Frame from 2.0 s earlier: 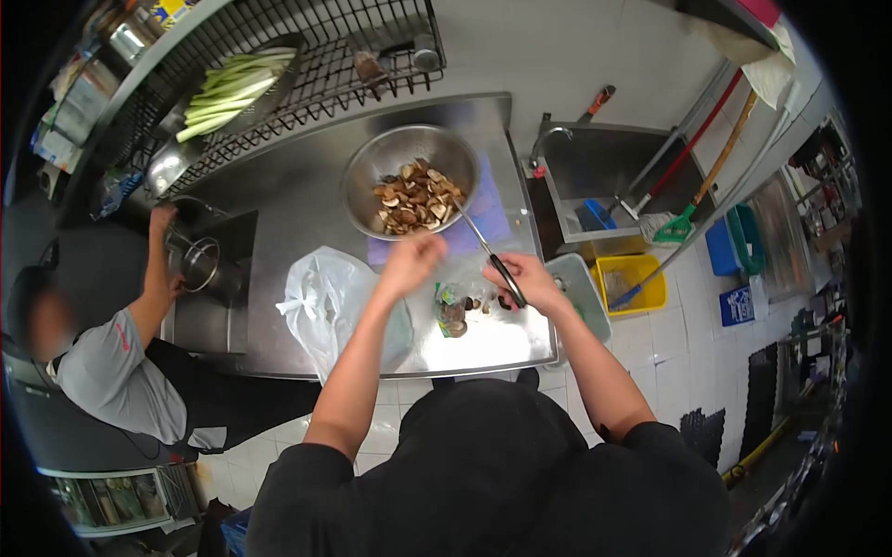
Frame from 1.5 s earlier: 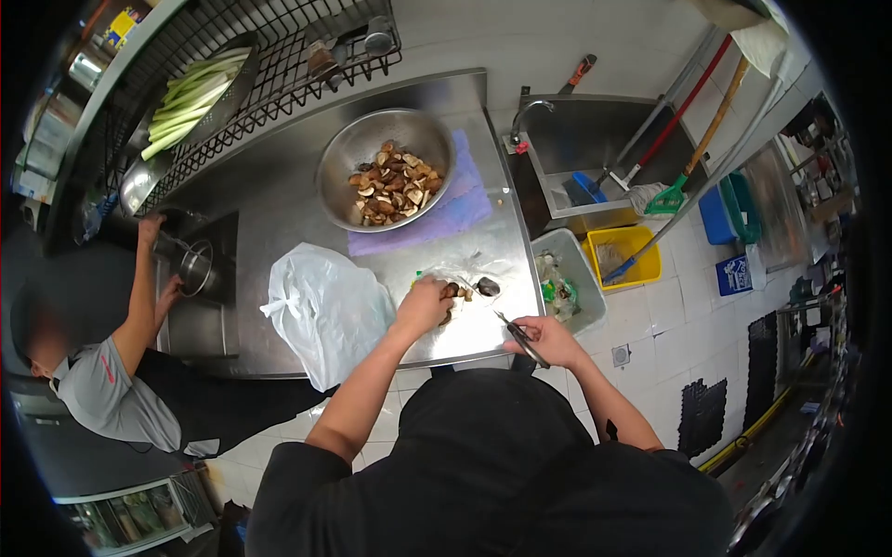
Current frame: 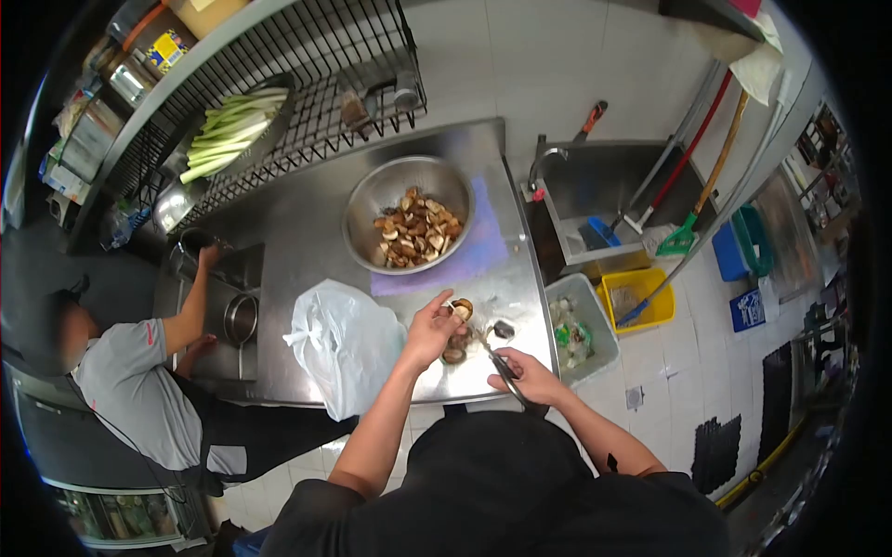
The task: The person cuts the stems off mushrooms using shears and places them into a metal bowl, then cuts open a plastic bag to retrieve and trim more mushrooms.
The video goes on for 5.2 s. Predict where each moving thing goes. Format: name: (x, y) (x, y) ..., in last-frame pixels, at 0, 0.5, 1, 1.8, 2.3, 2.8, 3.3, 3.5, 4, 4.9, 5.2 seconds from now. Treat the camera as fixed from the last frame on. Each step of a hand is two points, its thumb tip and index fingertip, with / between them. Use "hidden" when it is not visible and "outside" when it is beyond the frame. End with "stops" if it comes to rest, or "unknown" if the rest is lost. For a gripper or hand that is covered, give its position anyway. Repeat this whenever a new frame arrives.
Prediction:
black-handled kitchen shears: (499, 365) (446, 274) (513, 354) (518, 376) (534, 376) (508, 370) (522, 378) (499, 362) (463, 270) (517, 369) (508, 362)
brown shiitake mushroom: (460, 309) (398, 227) hidden hidden hidden hidden hidden hidden hidden hidden hidden
brown shiitake mushroom: (453, 354) (453, 354) (462, 355) (475, 357) (479, 354) (468, 339) (466, 337) (461, 317) (385, 231) hidden hidden
left hand: (458, 313)/(452, 292) (396, 224)/(384, 219) (461, 359)/(448, 350) (481, 363)/(468, 340) (487, 358)/(481, 339) (460, 331)/(473, 328) (458, 335)/(465, 327) (461, 323)/(458, 303) (391, 224)/(387, 223) (453, 320)/(455, 319) (457, 323)/(463, 328)
right hand: (488, 378)/(491, 356) (436, 291)/(444, 280) (507, 368)/(512, 357) (525, 399)/(535, 373) (537, 399)/(548, 376) (519, 391)/(526, 361) (518, 398)/(522, 381) (493, 381)/(495, 363) (454, 280)/(460, 276) (525, 391)/(532, 357) (526, 382)/(524, 348)

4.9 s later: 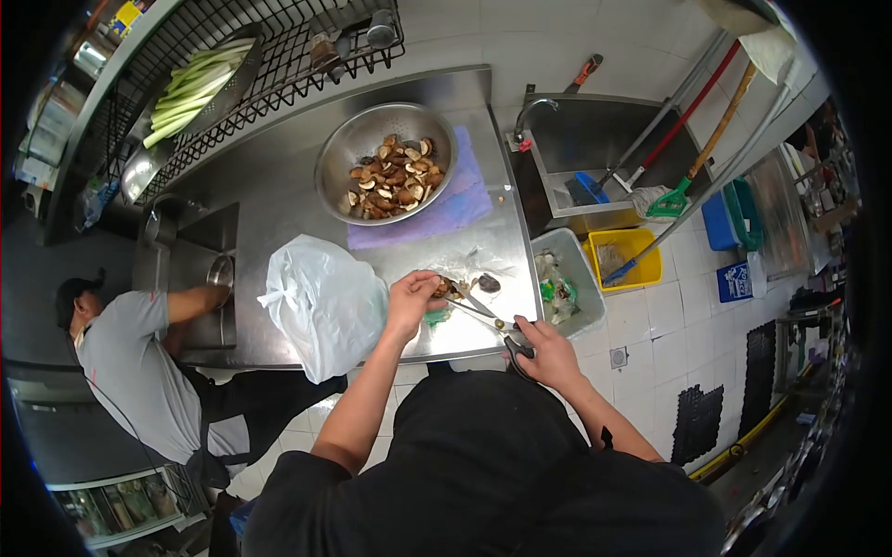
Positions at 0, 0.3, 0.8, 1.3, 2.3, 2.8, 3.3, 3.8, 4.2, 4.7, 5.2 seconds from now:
black-handled kitchen shears: (502, 327) (493, 320) (505, 339) (517, 325) (511, 323) (511, 332) (478, 295) (464, 238) (503, 311) (504, 324) (484, 316)
dark-capped shiitake mushroom: (489, 283) (489, 283) (489, 283) (489, 283) (465, 285) (458, 286) (442, 244) hidden hidden hidden hidden
left hand: (435, 275)/(436, 273) (438, 277)/(445, 283) (428, 275)/(431, 271) (455, 287)/(460, 281) (456, 274)/(467, 273) (455, 282)/(460, 280) (436, 247)/(430, 235) (401, 214)/(402, 213) (428, 285)/(429, 277) (427, 278)/(428, 275) (420, 269)/(424, 270)
right hand: (511, 351)/(518, 315) (511, 341)/(509, 305) (504, 354)/(509, 343) (511, 336)/(513, 337) (521, 345)/(531, 311) (510, 360)/(519, 343) (468, 317)/(474, 294) (456, 257)/(465, 250) (498, 327)/(502, 319) (500, 340)/(506, 337) (501, 339)/(503, 304)

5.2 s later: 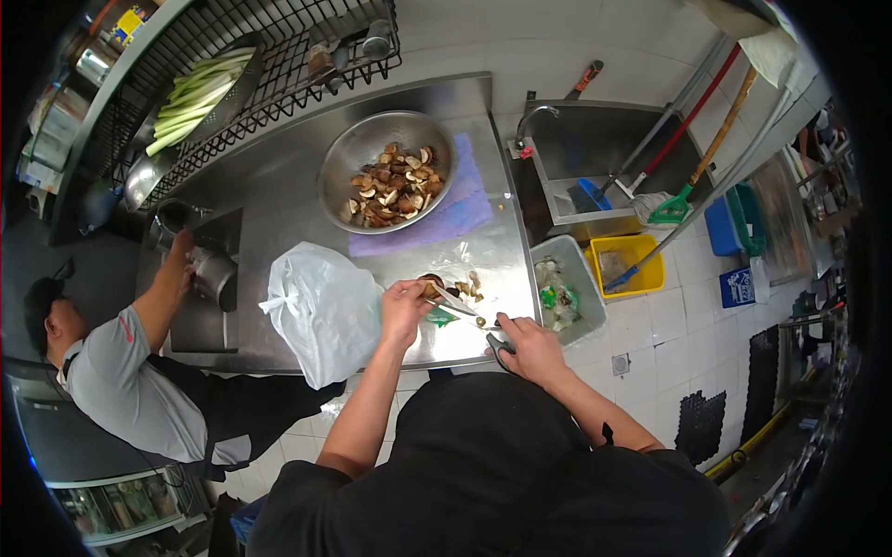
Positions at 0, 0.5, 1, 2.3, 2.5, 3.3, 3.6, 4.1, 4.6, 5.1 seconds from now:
black-handled kitchen shears: (482, 324) (484, 324) (491, 340) (486, 289) (449, 233) (551, 356) (581, 376) (544, 342) (447, 319) (417, 343)
brown shiitake mushroom: (429, 288) (437, 291) (445, 296) (441, 241) (388, 190) hidden hidden hidden hidden hidden
clear and green plastic wrapper with mushroom scraps: (452, 295) (452, 295) (452, 295) (452, 295) (452, 295) (495, 272) (588, 247) hidden hidden hidden
left hand: (419, 278)/(424, 279) (430, 283)/(430, 286) (437, 289)/(445, 279) (439, 248)/(424, 236) (385, 183)/(377, 179) (526, 273)/(521, 271) (599, 265)/(595, 235) (304, 267)/(300, 264) (386, 328)/(389, 310) (354, 342)/(341, 318)
right hand: (500, 347)/(501, 313) (501, 348)/(501, 313) (494, 365)/(501, 343) (483, 309)/(482, 295) (444, 254)/(458, 251) (534, 365)/(546, 361) (564, 378)/(575, 376) (534, 358)/(541, 343) (450, 337)/(442, 330) (408, 350)/(419, 358)

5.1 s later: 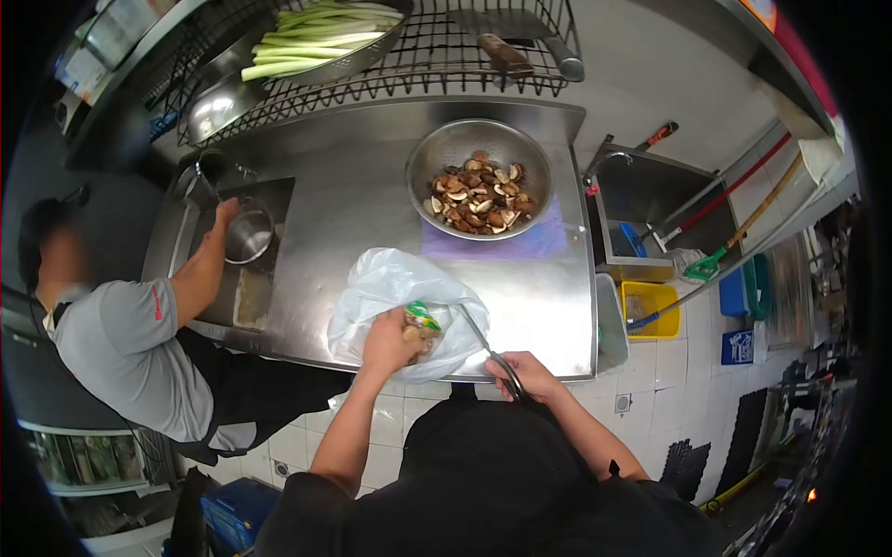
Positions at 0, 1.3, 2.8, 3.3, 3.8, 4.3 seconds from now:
black-handled kitchen shears: (492, 355) (569, 369) (542, 361) (539, 349) (577, 296) (572, 352)
white plastic bag: (404, 309) (472, 304) (472, 304) (472, 304) (494, 287) (476, 296)
full clear and green packet of mushrooms: (417, 331) (531, 318) (527, 316) (529, 313) (535, 316) (519, 336)
left hand: (421, 345)/(409, 318) (533, 342)/(526, 312) (528, 337)/(501, 296) (527, 337)/(504, 302) (532, 340)/(511, 303) (508, 310)/(503, 299)
right hand: (486, 362)/(488, 370) (573, 375)/(565, 389) (541, 374)/(535, 372) (543, 366)/(528, 358) (586, 282)/(570, 296) (569, 371)/(572, 361)

